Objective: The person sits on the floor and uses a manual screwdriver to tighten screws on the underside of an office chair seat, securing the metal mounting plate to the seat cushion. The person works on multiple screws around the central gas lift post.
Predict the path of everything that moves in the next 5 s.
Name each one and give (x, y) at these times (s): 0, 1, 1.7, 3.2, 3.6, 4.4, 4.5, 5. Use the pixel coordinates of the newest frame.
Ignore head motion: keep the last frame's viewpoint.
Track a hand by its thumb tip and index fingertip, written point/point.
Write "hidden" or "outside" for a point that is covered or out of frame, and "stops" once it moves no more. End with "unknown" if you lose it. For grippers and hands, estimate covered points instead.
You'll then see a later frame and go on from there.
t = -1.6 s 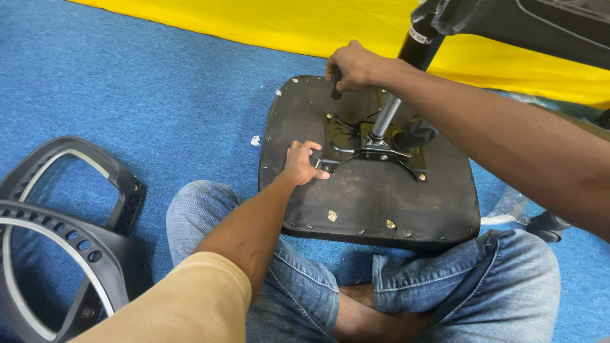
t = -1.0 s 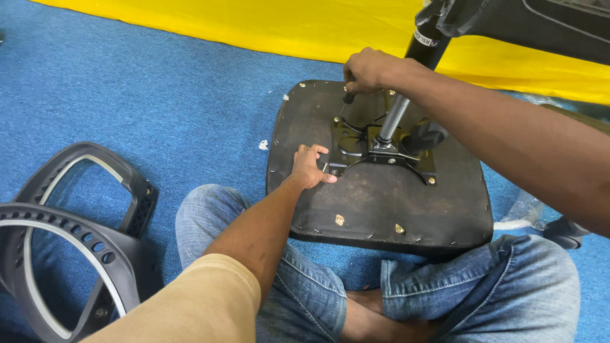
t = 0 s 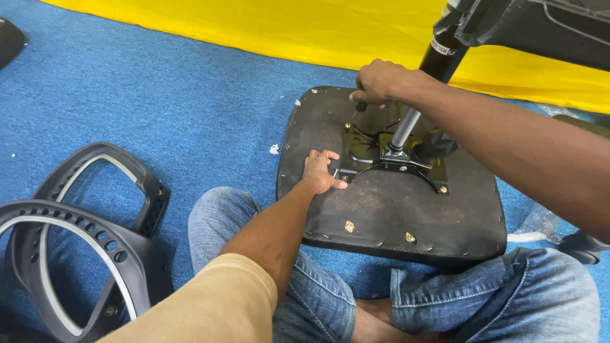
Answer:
right hand: (356, 101)/(368, 98) (368, 103)/(361, 87) (356, 105)/(348, 87) (361, 108)/(359, 87) (350, 97)/(375, 107) (356, 95)/(364, 82) (357, 98)/(366, 82) (360, 97)/(367, 101)

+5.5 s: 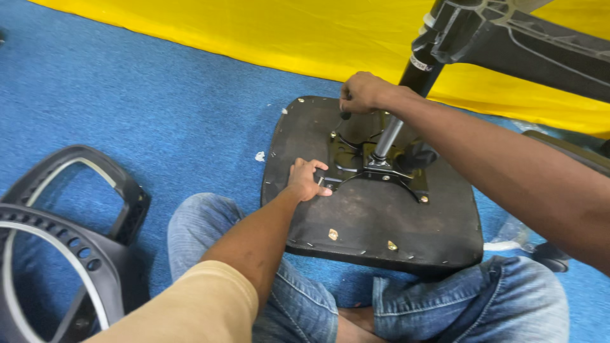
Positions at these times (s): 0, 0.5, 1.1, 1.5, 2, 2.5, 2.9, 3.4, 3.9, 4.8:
right hand: (348, 107)/(347, 104) (341, 103)/(348, 89) (338, 102)/(358, 94) (347, 106)/(345, 91) (348, 111)/(342, 93) (344, 106)/(350, 94) (333, 102)/(352, 92) (339, 100)/(358, 102) (339, 109)/(353, 91) (343, 106)/(348, 98)

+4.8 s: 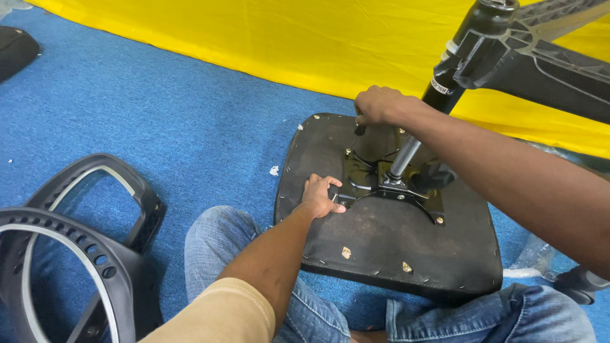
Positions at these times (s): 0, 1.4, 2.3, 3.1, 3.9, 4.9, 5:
right hand: (360, 123)/(365, 115) (361, 114)/(353, 109) (356, 115)/(368, 112) (369, 124)/(359, 114) (354, 126)/(356, 107) stops

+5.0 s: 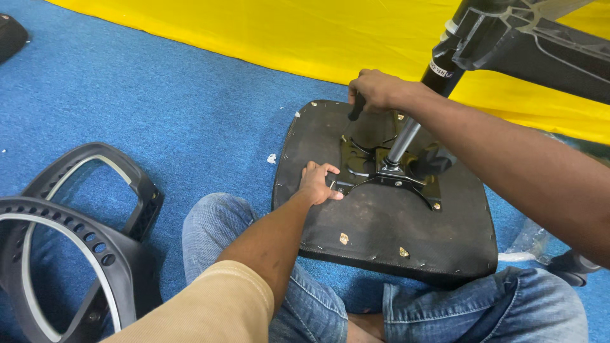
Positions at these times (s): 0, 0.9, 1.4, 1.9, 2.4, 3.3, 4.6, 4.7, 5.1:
black-handled screwdriver: (356, 111) (366, 110) (359, 115) (349, 118) (347, 117) (348, 119) (363, 200) (362, 203) (366, 209)
brass-colored screw: (344, 138) (348, 139) (345, 142) (342, 139) (341, 140) (341, 160) stops
left hand: (340, 198)/(336, 173) (341, 199)/(337, 173) (341, 199)/(337, 174) (341, 199)/(336, 172) (341, 199)/(336, 173) (341, 199)/(320, 151) (343, 237)/(338, 179) (342, 238)/(337, 180) (344, 238)/(333, 177)
right hand: (363, 112)/(355, 99) (367, 100)/(378, 95) (360, 103)/(367, 99) (354, 106)/(361, 103) (349, 110)/(354, 104) (350, 111)/(355, 105) (359, 185)/(369, 173) (358, 189)/(370, 181) (373, 221)/(361, 201)

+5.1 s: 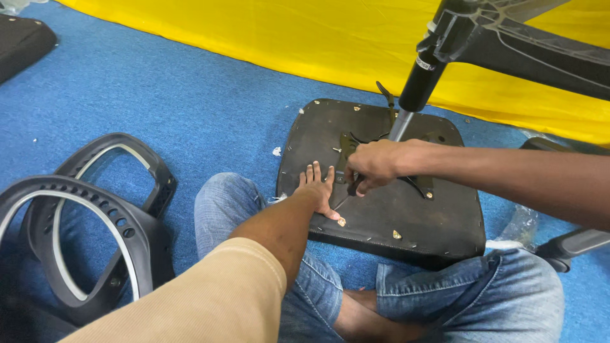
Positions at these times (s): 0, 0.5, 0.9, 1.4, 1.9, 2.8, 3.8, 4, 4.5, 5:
black-handled screwdriver: (355, 187) (360, 189) (360, 193) (361, 195) (359, 196) (350, 199) stops
left hand: (338, 222)/(329, 166) (339, 219)/(318, 161) (335, 219)/(317, 165) (340, 222)/(322, 170) (341, 221)/(321, 171) (340, 220)/(322, 171) (339, 222)/(329, 165) (337, 223)/(342, 195) (339, 223)/(344, 218) (338, 221)/(340, 218)
right hand: (360, 197)/(351, 181) (374, 192)/(362, 187) (374, 197)/(360, 191) (375, 197)/(362, 194) (373, 197)/(359, 195) (361, 193)/(361, 191) (367, 194)/(362, 191) (366, 191)/(366, 186) (358, 196)/(352, 187) (331, 194)/(375, 190)

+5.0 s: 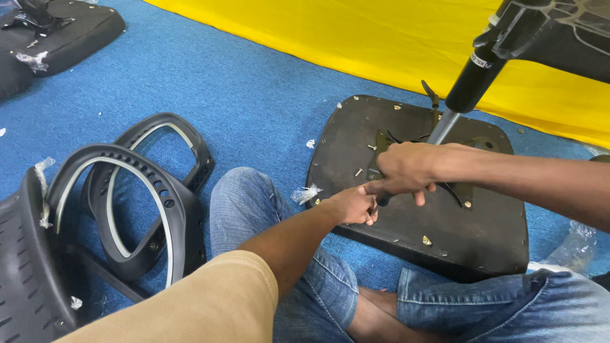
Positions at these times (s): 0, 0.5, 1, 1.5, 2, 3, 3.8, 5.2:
right hand: (366, 192)/(413, 193) (381, 199)/(407, 197) (389, 202)/(393, 194) (368, 193)/(402, 194) (379, 197)/(395, 188) (399, 200)/(385, 183) (374, 205)/(377, 196) (387, 179)/(397, 181)

